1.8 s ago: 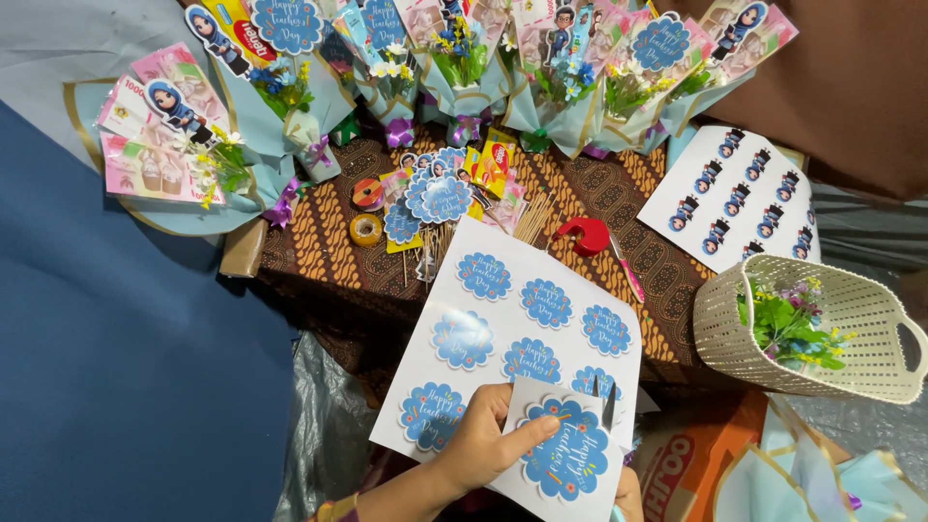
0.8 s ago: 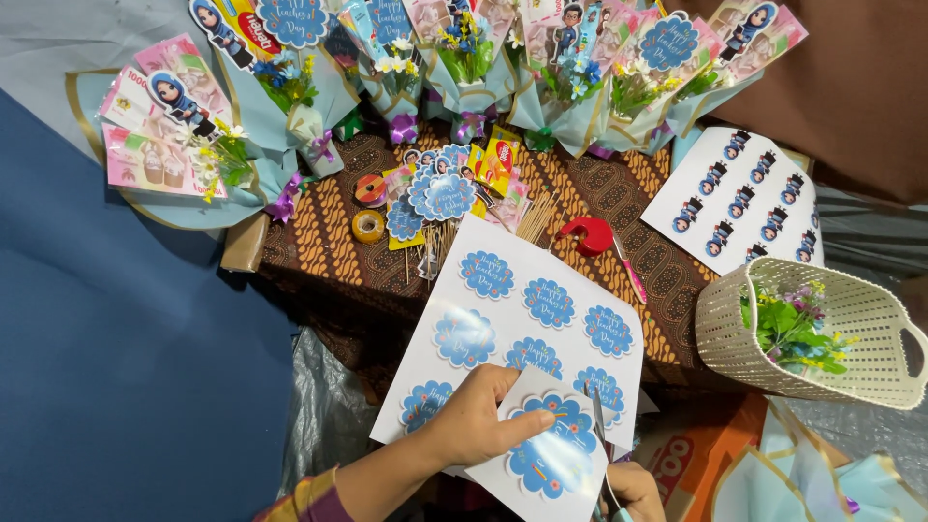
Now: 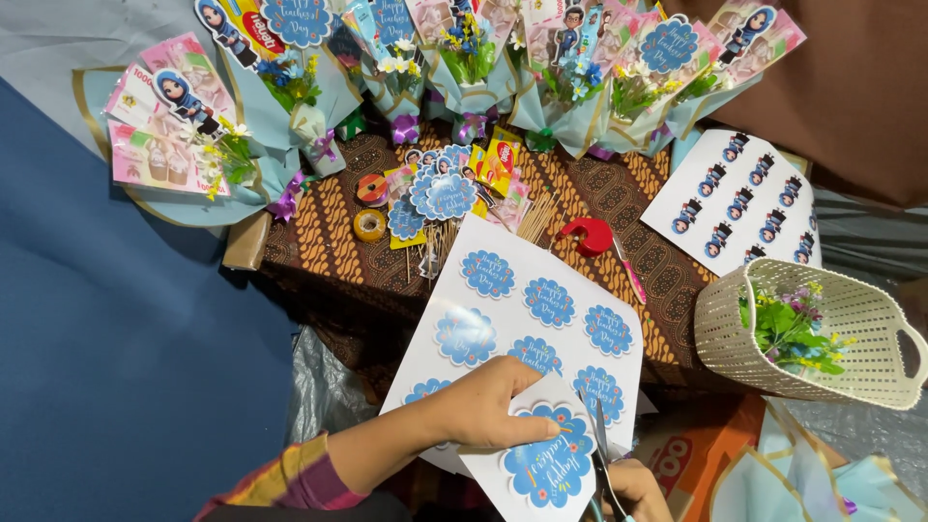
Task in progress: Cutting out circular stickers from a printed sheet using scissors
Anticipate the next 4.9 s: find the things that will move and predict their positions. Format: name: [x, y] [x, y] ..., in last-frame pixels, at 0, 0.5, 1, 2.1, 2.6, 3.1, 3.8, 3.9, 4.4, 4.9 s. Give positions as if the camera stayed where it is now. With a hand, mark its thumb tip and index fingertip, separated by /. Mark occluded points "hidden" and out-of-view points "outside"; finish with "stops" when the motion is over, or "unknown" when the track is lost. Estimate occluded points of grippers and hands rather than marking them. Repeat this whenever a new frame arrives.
small paper piece with one blue scalloped sticker: [548, 457] [570, 401] [578, 373] [581, 381] [580, 384] [581, 385] [579, 388] stops
scissors with light blue handles: [599, 455] [615, 445] [601, 433] [602, 439] [597, 439] [600, 442] stops
left hand: [542, 433]/[547, 428] [523, 352]/[546, 358] [561, 396]/[554, 375] [560, 403]/[560, 410] [560, 406]/[558, 419] [561, 407]/[560, 415] [560, 411]/[561, 416] [560, 412]/[561, 417] stops
right hand: [590, 504]/[597, 514] [607, 498]/[583, 479] [575, 487]/[554, 442] [575, 495]/[556, 448] [573, 498]/[553, 450] [580, 496]/[554, 449] [583, 498]/[555, 449] [584, 501]/[553, 450] [592, 498]/[552, 452] [582, 502]/[552, 450]

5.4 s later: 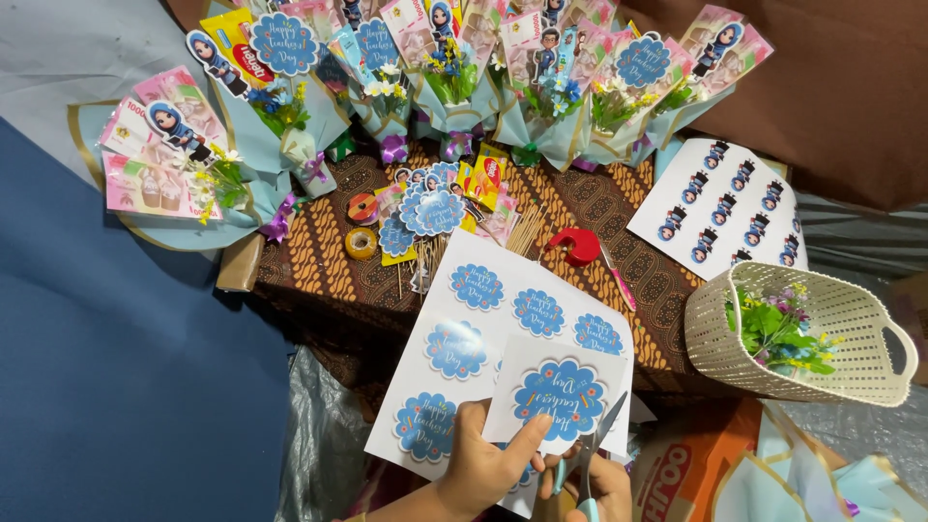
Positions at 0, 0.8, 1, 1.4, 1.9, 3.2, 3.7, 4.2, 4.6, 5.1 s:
small paper piece with one blue scalloped sticker: [558, 400] [561, 405] [561, 405] [567, 400] [545, 430] [557, 456] [566, 462] [573, 472] [571, 473] [560, 473]
scissors with light blue handles: [587, 454] [592, 458] [593, 458] [602, 456] [592, 461] [596, 447] [606, 443] [612, 441] [612, 445] [607, 455]
left hand: [542, 426]/[543, 425] [540, 426]/[531, 423] [540, 426]/[533, 424] [543, 434]/[539, 413] [550, 414]/[536, 396] [562, 433]/[559, 430] [563, 439]/[557, 430] [568, 447]/[571, 451] [568, 447]/[568, 451] [558, 450]/[547, 454]
right hand: [568, 506]/[546, 463] [565, 510]/[561, 504] [569, 507]/[565, 507] [572, 506]/[571, 494] [578, 493]/[579, 501] [588, 513]/[559, 480] unknown

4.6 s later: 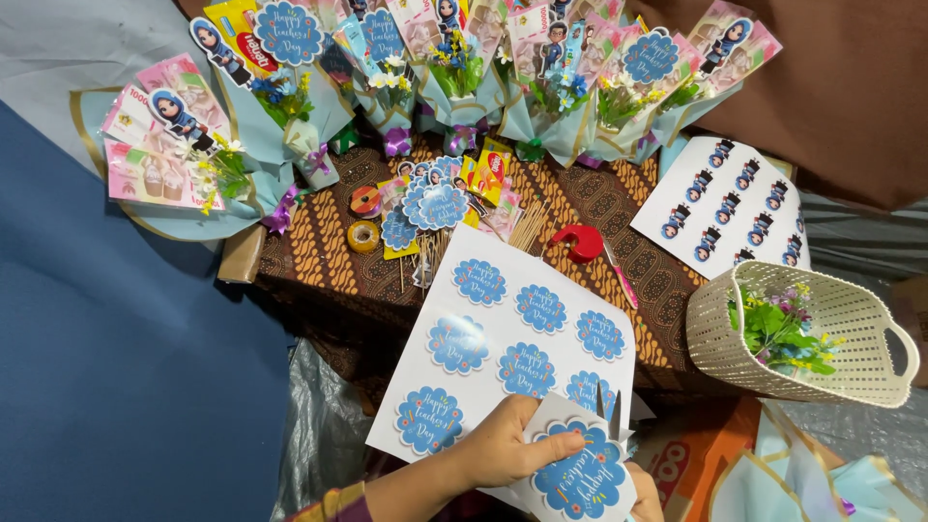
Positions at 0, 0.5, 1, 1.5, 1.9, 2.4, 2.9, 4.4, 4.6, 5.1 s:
small paper piece with one blue scalloped sticker: [577, 470] [566, 470] [575, 434] [566, 410] [568, 419] [567, 421] [562, 422] [559, 430] [559, 426] [577, 434]
scissors with light blue handles: [615, 442] [610, 452] [621, 459] [599, 455] [610, 455] [611, 455] [608, 456] [605, 466] [606, 460] [618, 462]
left hand: [575, 444]/[574, 448] [565, 447]/[553, 451] [552, 413]/[552, 405] [547, 409]/[542, 408] [550, 418]/[548, 420] [549, 416]/[544, 415] [543, 415]/[542, 409] [538, 420]/[538, 406] [541, 419]/[540, 413] [558, 432]/[561, 423]
right hand: [588, 498]/[582, 487] [603, 509]/[593, 507] [614, 504]/[594, 499] [594, 499]/[558, 453] [592, 462]/[573, 473] [597, 481]/[585, 490] [606, 505]/[592, 506] [604, 515]/[604, 516] [607, 506]/[595, 510] [602, 478]/[580, 468]

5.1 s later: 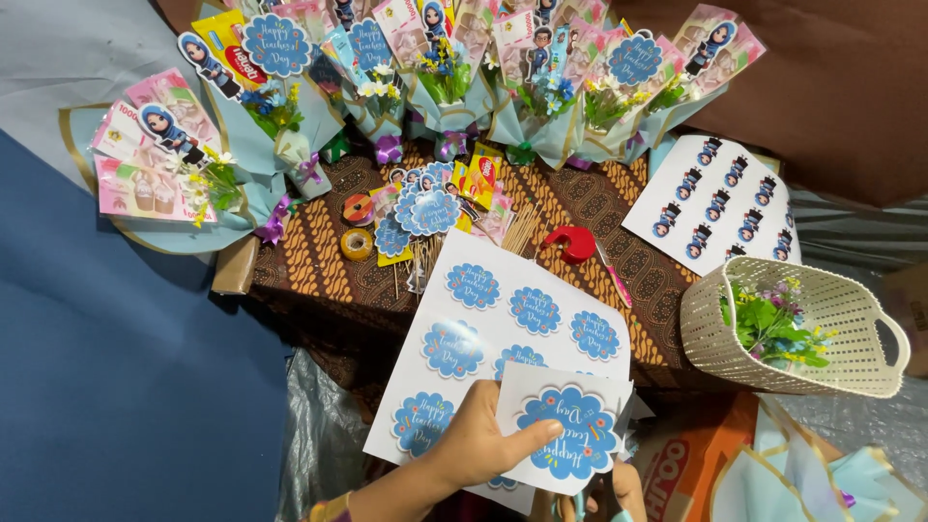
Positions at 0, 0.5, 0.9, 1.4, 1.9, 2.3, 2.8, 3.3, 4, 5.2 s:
small paper piece with one blue scalloped sticker: [567, 432] [597, 449] [597, 454] [579, 443] [563, 446] [557, 446] [549, 447] [547, 432] [534, 397] [541, 398]
scissors with light blue handles: [612, 461] [643, 428] [644, 425] [629, 431] [614, 451] [607, 459] [604, 466] [602, 463] [567, 454] [578, 455]
left hand: [548, 431]/[551, 422] [562, 464]/[576, 451] [569, 475]/[582, 460] [550, 458]/[555, 435] [538, 425]/[533, 432] [534, 426]/[541, 425] [529, 421]/[529, 426] [530, 406]/[527, 403] [547, 415]/[547, 401] [552, 421]/[557, 396]
right hand: [597, 478]/[575, 468] [576, 478]/[585, 432] [595, 501]/[583, 456] [598, 516]/[574, 470] [585, 498]/[571, 484] [570, 510]/[573, 503] [593, 509]/[582, 511] [592, 500]/[585, 510] [557, 508]/[531, 476] [561, 485]/[553, 501]

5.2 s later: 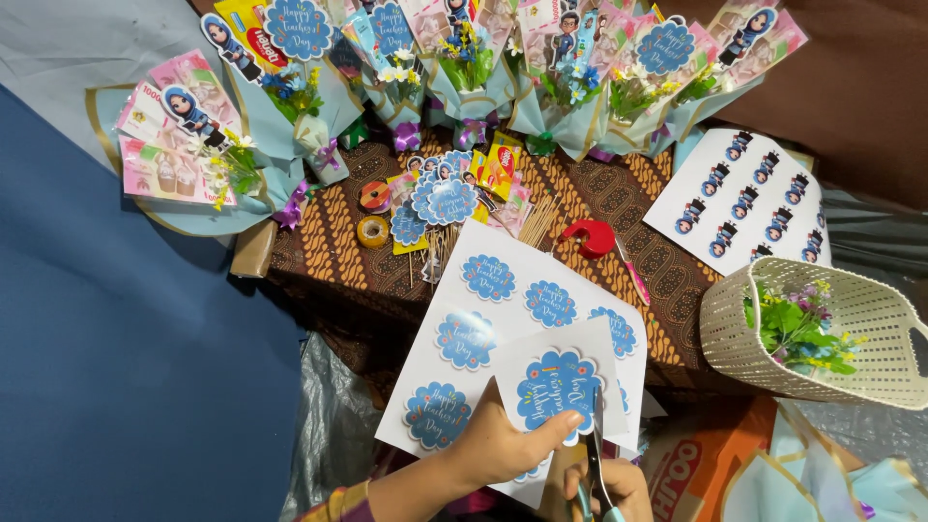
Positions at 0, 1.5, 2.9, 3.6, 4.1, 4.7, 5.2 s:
small paper piece with one blue scalloped sticker: [560, 396] [565, 403] [617, 445] [603, 442] [574, 442] [587, 456] [583, 458]
scissors with light blue handles: [593, 454] [601, 455] [660, 432] [646, 431] [610, 461] [619, 449] [626, 438]
left hand: [571, 420]/[577, 395] [558, 410]/[562, 366] [571, 462]/[575, 455] [555, 457]/[556, 454] [557, 435]/[558, 430] [566, 455]/[576, 431] [563, 454]/[551, 430]
right hand: [575, 484]/[566, 498] [588, 494]/[571, 489] [623, 480]/[606, 442] [607, 480]/[599, 479] [580, 487]/[568, 467] unknown

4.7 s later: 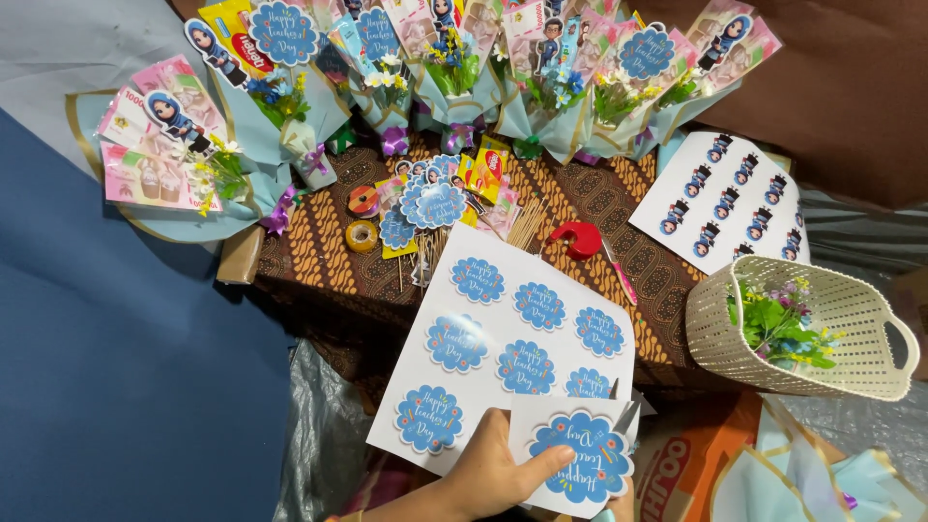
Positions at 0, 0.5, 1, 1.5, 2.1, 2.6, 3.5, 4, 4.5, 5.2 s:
small paper piece with one blue scalloped sticker: [579, 458] [575, 460] [565, 458] [558, 458] [579, 398] [556, 414] [553, 419] [549, 416] [544, 419] [543, 426]
scissors with light blue handles: [610, 449] [617, 438] [608, 448] [604, 454] [602, 442] [590, 452] [594, 455] [592, 457] [590, 459] [587, 467]
left hand: [558, 457]/[567, 433] [555, 457]/[543, 433] [545, 453]/[550, 430] [536, 450]/[543, 439] [558, 440]/[570, 420] [559, 429]/[567, 414] [555, 434]/[563, 419] [547, 432]/[552, 422] [542, 435]/[544, 426] [534, 444]/[542, 427]

